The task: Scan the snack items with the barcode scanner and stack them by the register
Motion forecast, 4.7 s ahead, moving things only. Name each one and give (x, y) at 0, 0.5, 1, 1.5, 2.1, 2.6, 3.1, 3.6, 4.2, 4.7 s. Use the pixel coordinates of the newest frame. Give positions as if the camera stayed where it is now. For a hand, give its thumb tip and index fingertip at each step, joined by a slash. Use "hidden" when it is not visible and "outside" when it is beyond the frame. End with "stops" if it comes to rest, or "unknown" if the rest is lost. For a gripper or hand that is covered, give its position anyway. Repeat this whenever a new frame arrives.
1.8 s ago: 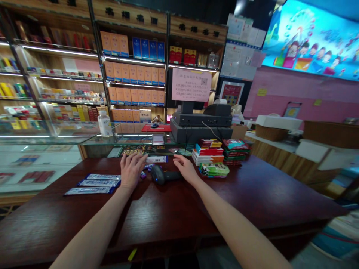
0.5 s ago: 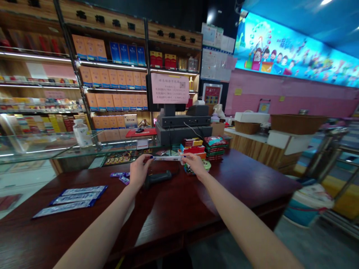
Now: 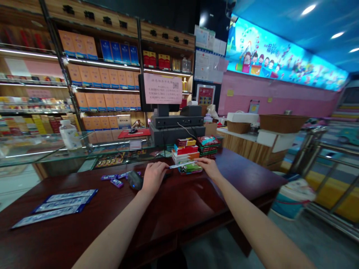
long blue-white snack packet: (182, 164) (196, 178) stops
left hand: (167, 169)/(168, 169) (182, 181)/(182, 183) (181, 182)/(184, 182) (180, 181)/(184, 180) (164, 172)/(170, 170) (139, 170)/(146, 166) (118, 174)/(125, 169) (83, 185)/(92, 180) (55, 196)/(58, 192) (50, 197)/(52, 192)
right hand: (197, 163)/(194, 160) (210, 173)/(206, 172) (216, 173)/(207, 172) (216, 172)/(207, 171) (197, 166)/(188, 164) (174, 165)/(166, 165) (153, 165)/(144, 167) (129, 171)/(121, 174) (102, 188)/(92, 190) (97, 194)/(89, 195)

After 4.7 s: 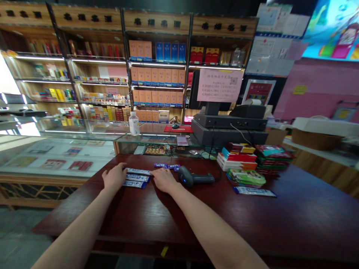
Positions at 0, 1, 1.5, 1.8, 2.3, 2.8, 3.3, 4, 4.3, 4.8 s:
long blue-white snack packet: (136, 172) (143, 167) (144, 162) (157, 157) (180, 156) (188, 158) (191, 161) (189, 161) (184, 160) (181, 160)
left hand: (126, 168)/(126, 165) (131, 160)/(129, 158) unknown
right hand: (156, 177)/(150, 175) (158, 171)/(156, 174) (160, 166)/(157, 163) (173, 160)/(171, 160) (196, 157)/(193, 158) (202, 160)/(199, 160) (203, 162)/(200, 160) (204, 164)/(201, 157) (202, 179)/(199, 164) (200, 184)/(193, 168)

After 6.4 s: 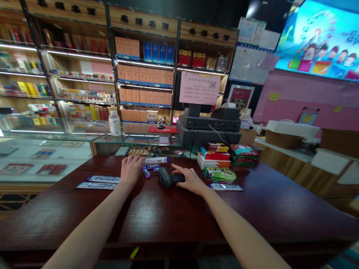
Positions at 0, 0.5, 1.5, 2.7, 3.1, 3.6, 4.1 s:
long blue-white snack packet: (154, 160) (159, 158) (172, 158) (200, 162) (216, 172) (225, 182) (226, 184)
left hand: (144, 162)/(145, 159) (148, 162)/(150, 157) (160, 161)/(160, 152) (183, 162)/(184, 162) (200, 173)/(199, 174) (210, 183)/(208, 184) (209, 186)/(209, 187)
right hand: (177, 183)/(172, 165) (174, 185)/(171, 168) (185, 160)/(184, 158) (215, 167)/(212, 163) (233, 175)/(227, 168) (247, 185)/(236, 179) (248, 189)/(236, 179)

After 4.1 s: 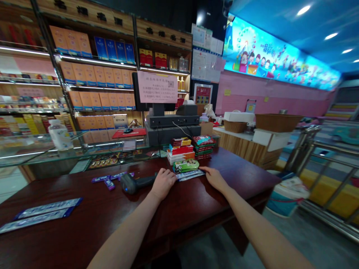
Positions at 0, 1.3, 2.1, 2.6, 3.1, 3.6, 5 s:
long blue-white snack packet: (49, 208) (49, 208) (49, 208) (49, 208) (49, 208) (70, 200) (92, 188)
long blue-white snack packet: (34, 220) (34, 220) (34, 220) (34, 220) (34, 220) (59, 209) hidden
left hand: (176, 180)/(175, 181) (161, 173)/(165, 169) (114, 176)/(117, 169) (78, 188)/(82, 181) (49, 202)/(51, 195) (78, 192)/(77, 187) (85, 196)/(90, 189)
right hand: (208, 173)/(199, 168) (196, 171)/(186, 166) (143, 176)/(137, 168) (109, 183)/(102, 176) (80, 203)/(72, 196) (87, 202)/(83, 196) (111, 179)/(105, 173)

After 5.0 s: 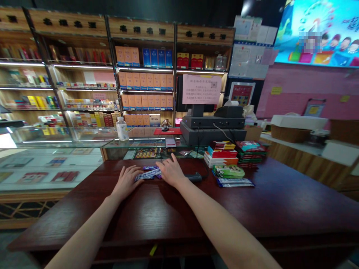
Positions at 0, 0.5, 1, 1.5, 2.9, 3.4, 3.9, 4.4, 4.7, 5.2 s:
long blue-white snack packet: (148, 174) (161, 165) (175, 158) (185, 158) (183, 158) (182, 159) (178, 158) (177, 160) (173, 158) (168, 156)
black handheld barcode scanner: (185, 179) (185, 179) (185, 179) (185, 179) (185, 179) (185, 179) (185, 179) (181, 178) (181, 178) (183, 169)
left hand: (142, 179)/(144, 174) (149, 167)/(150, 162) (159, 162)/(161, 157) (170, 162)/(170, 155) (168, 163)/(168, 156) (168, 163)/(169, 157) (165, 163)/(167, 158) (163, 164)/(165, 159) (160, 163)/(161, 158) (154, 162)/(156, 157)
right hand: (162, 169)/(157, 164) (173, 165)/(168, 157) (185, 163)/(181, 150) (196, 163)/(192, 157) (192, 160)/(191, 162) (190, 162)/(189, 163) (193, 168)/(191, 159) (189, 184)/(183, 170) (188, 183)/(183, 171) (191, 175)/(185, 161)

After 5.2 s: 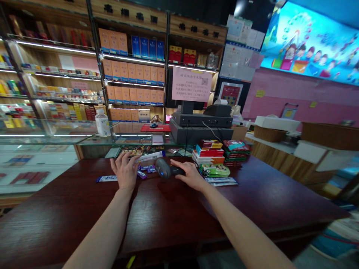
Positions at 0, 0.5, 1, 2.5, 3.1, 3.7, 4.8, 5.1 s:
long blue-white snack packet: (150, 156) (150, 157) (151, 157) (161, 160) (173, 157) (192, 163) (220, 175) (221, 177)
black handheld barcode scanner: (168, 170) (169, 171) (166, 178) stops
left hand: (137, 162)/(139, 157) (137, 162)/(139, 158) (138, 162)/(140, 157) (150, 162)/(149, 155) (157, 158)/(158, 157) (176, 164)/(178, 164) (207, 179)/(210, 179) (208, 180)/(211, 180)
right hand: (177, 176)/(170, 160) (177, 176)/(170, 161) (174, 182)/(167, 166) (176, 159)/(174, 158) (189, 158)/(186, 157) (209, 170)/(205, 158) (235, 181)/(231, 167) (235, 180)/(233, 167)

